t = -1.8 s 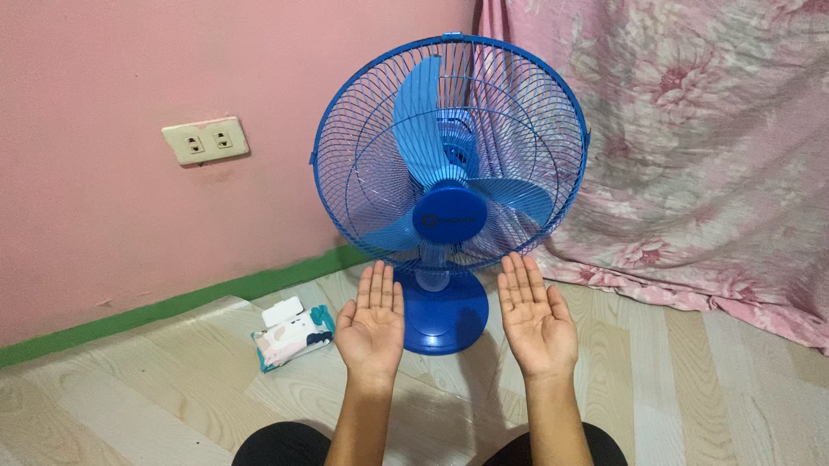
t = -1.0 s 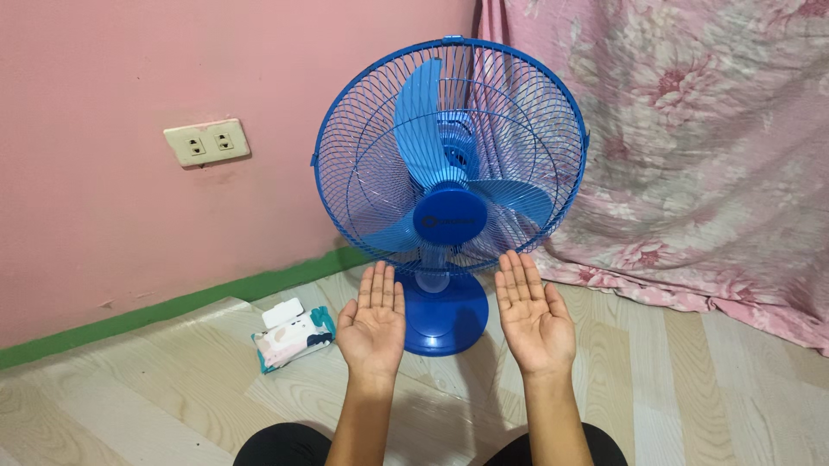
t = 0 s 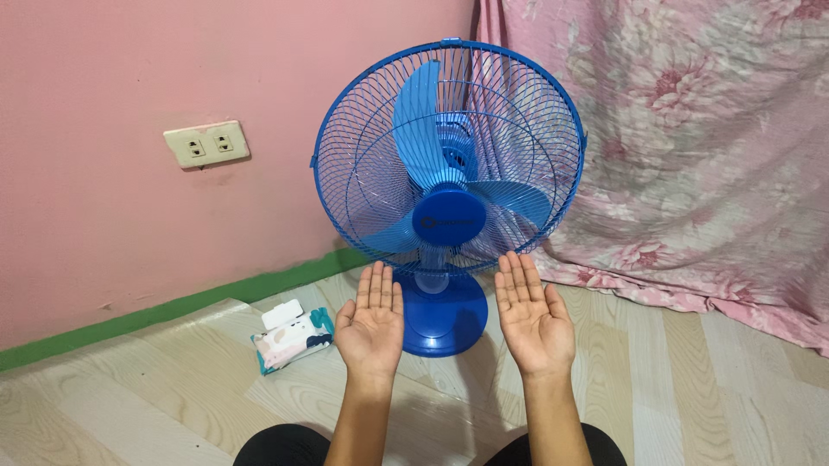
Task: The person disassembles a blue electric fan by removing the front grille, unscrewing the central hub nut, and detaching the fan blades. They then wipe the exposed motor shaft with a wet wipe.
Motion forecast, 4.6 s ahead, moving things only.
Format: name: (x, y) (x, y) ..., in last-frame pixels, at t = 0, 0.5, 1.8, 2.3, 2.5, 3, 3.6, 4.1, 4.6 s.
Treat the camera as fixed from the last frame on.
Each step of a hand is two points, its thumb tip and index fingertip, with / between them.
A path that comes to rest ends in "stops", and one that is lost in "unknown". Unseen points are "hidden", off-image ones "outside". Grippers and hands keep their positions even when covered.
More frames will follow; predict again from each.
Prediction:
left hand: (352, 299)/(370, 265) (373, 280)/(392, 256) (354, 285)/(357, 280) (294, 252)/(291, 249) (286, 234)/(281, 229) (288, 198)/(282, 188) (284, 179)/(276, 164) stops
right hand: (548, 284)/(523, 254) (555, 282)/(526, 258) (530, 281)/(523, 276) (575, 239)/(572, 234) (585, 218)/(584, 213) (604, 174)/(604, 166) (602, 148)/(599, 136) (611, 148)/(605, 144) (614, 152)/(609, 148)

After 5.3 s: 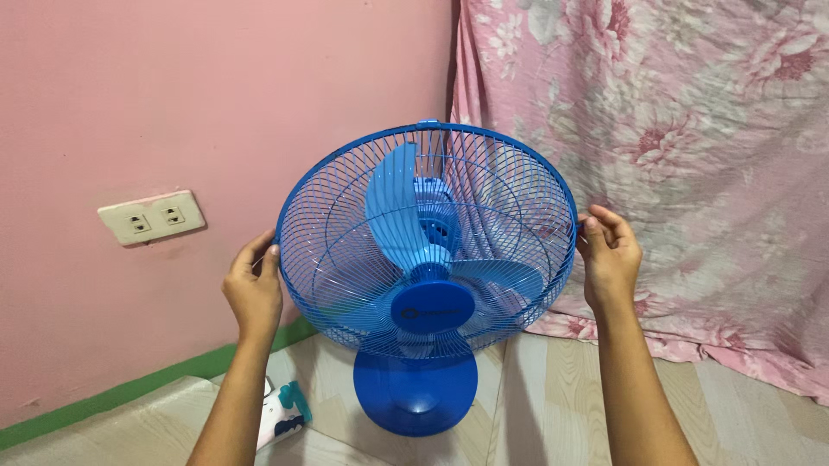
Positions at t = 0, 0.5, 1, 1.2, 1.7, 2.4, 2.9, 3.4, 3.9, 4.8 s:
left hand: (275, 248)/(270, 233) (281, 252)/(277, 237) (276, 250)/(277, 240) (272, 247)/(275, 239) (260, 242)/(267, 232) (277, 258)/(260, 244) (315, 309)/(301, 303) (333, 349)/(329, 345) (365, 355)/(364, 341) (358, 352)/(357, 339)
right hand: (591, 221)/(593, 210) (588, 224)/(593, 211) (588, 222)/(593, 210) (587, 221)/(592, 209) (585, 223)/(592, 210) (585, 236)/(599, 220) (552, 310)/(557, 302) (481, 357)/(481, 346) (475, 354)/(473, 341) (475, 353)/(476, 342)

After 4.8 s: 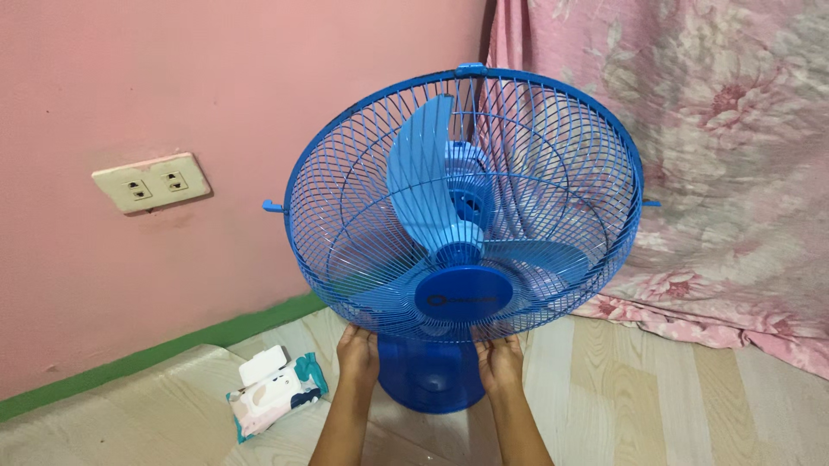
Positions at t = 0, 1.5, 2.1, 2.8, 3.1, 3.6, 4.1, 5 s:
blue front fan grille: (464, 258) (467, 274) (471, 280) (474, 274) (475, 273) (483, 278) (483, 300) (604, 416)
left hand: (368, 320)/(367, 307) (315, 275)/(301, 256) (335, 278)/(297, 257) (338, 274)/(299, 255) (341, 277)/(300, 256) (347, 284)/(303, 260) (358, 304)/(317, 285) (473, 398)/(434, 358)
right hand: (494, 327)/(495, 315) (620, 273)/(613, 249) (620, 276)/(629, 251) (617, 272)/(626, 249) (617, 269)/(627, 248) (624, 279)/(634, 254) (621, 296)/(628, 268) (742, 455)/(751, 429)

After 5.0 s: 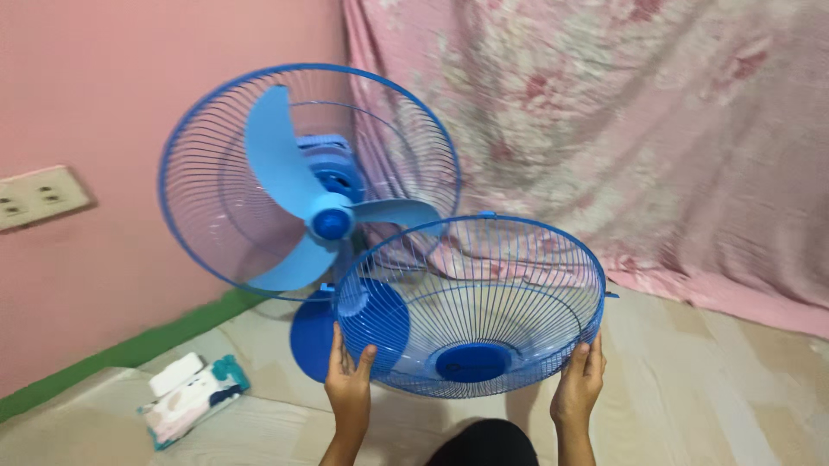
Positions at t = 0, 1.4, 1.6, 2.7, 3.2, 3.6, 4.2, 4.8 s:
blue front fan grille: (471, 330) (543, 327) (538, 322) (528, 332) (525, 333) stops
left hand: (374, 347)/(339, 323) (469, 328)/(436, 315) (471, 328)/(435, 316) (479, 370)/(458, 331) (469, 366)/(452, 341) (425, 362)/(416, 350) (349, 354)/(342, 345) (337, 339)/(331, 332)
right hand: (585, 344)/(593, 325) (618, 339)/(643, 345) (605, 335)/(632, 341) (579, 354)/(598, 352) (565, 351)/(589, 343) (504, 347)/(516, 334) (396, 336)/(406, 316) (366, 330)/(371, 323)

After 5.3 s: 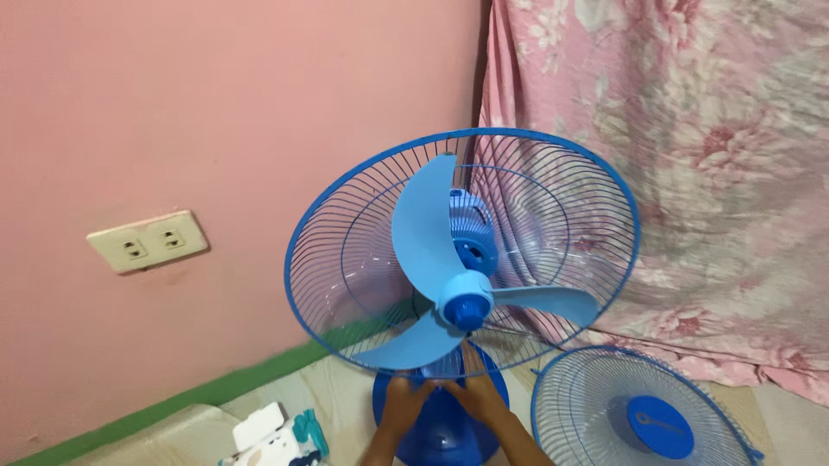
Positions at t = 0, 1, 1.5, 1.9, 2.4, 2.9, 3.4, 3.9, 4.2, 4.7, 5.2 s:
blue electric fan body: (462, 294) (461, 302) (460, 311) (461, 318) (458, 320) (458, 320) (454, 316) (455, 321) (454, 324) (448, 338) (448, 338)
left hand: (435, 380)/(424, 361) (449, 358)/(443, 342) (447, 366)/(442, 351) (445, 368)/(442, 353) (403, 401)/(404, 385) (285, 387)/(309, 363) (315, 359)/(302, 344) (314, 366)/(298, 344) (314, 366)/(298, 348) (312, 372)/(270, 357) (413, 350)/(396, 321)
right hand: (441, 383)/(463, 340) (438, 344)/(443, 319) (439, 357)/(440, 333) (441, 365)/(438, 342) (470, 395)/(473, 367) (625, 356)/(580, 341) (591, 351)/(592, 330) (583, 354)/(601, 329) (584, 353)/(601, 333) (592, 360)/(626, 349) (440, 380)/(447, 348)

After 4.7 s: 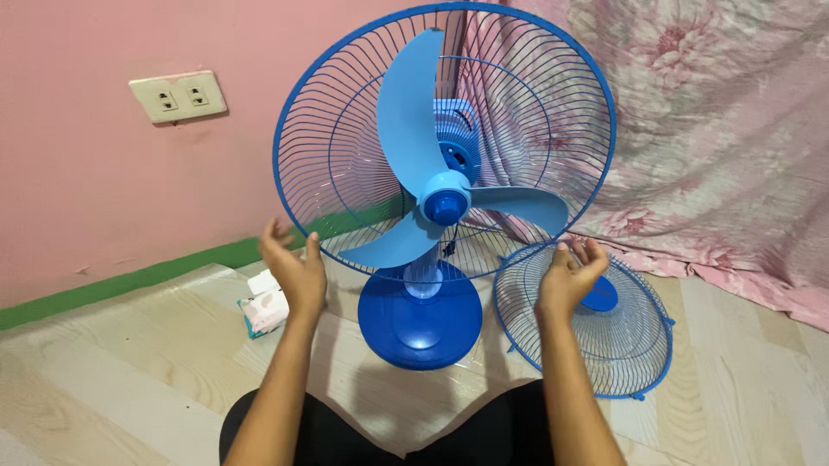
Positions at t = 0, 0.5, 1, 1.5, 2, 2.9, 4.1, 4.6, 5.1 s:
left hand: (314, 236)/(276, 218) (407, 212)/(393, 188) (411, 184)/(405, 191) (413, 182)/(409, 189) (423, 179)/(416, 192) (427, 186)/(420, 194) (426, 201)/(423, 197) (409, 195)/(408, 188) (409, 196)/(408, 189)
right hand: (561, 244)/(591, 235) (430, 235)/(438, 206) (435, 231)/(430, 205) (432, 230)/(431, 207) (439, 230)/(444, 205) (437, 223)/(451, 210) (443, 212)/(468, 210) (435, 231)/(454, 200) (431, 231)/(459, 206)

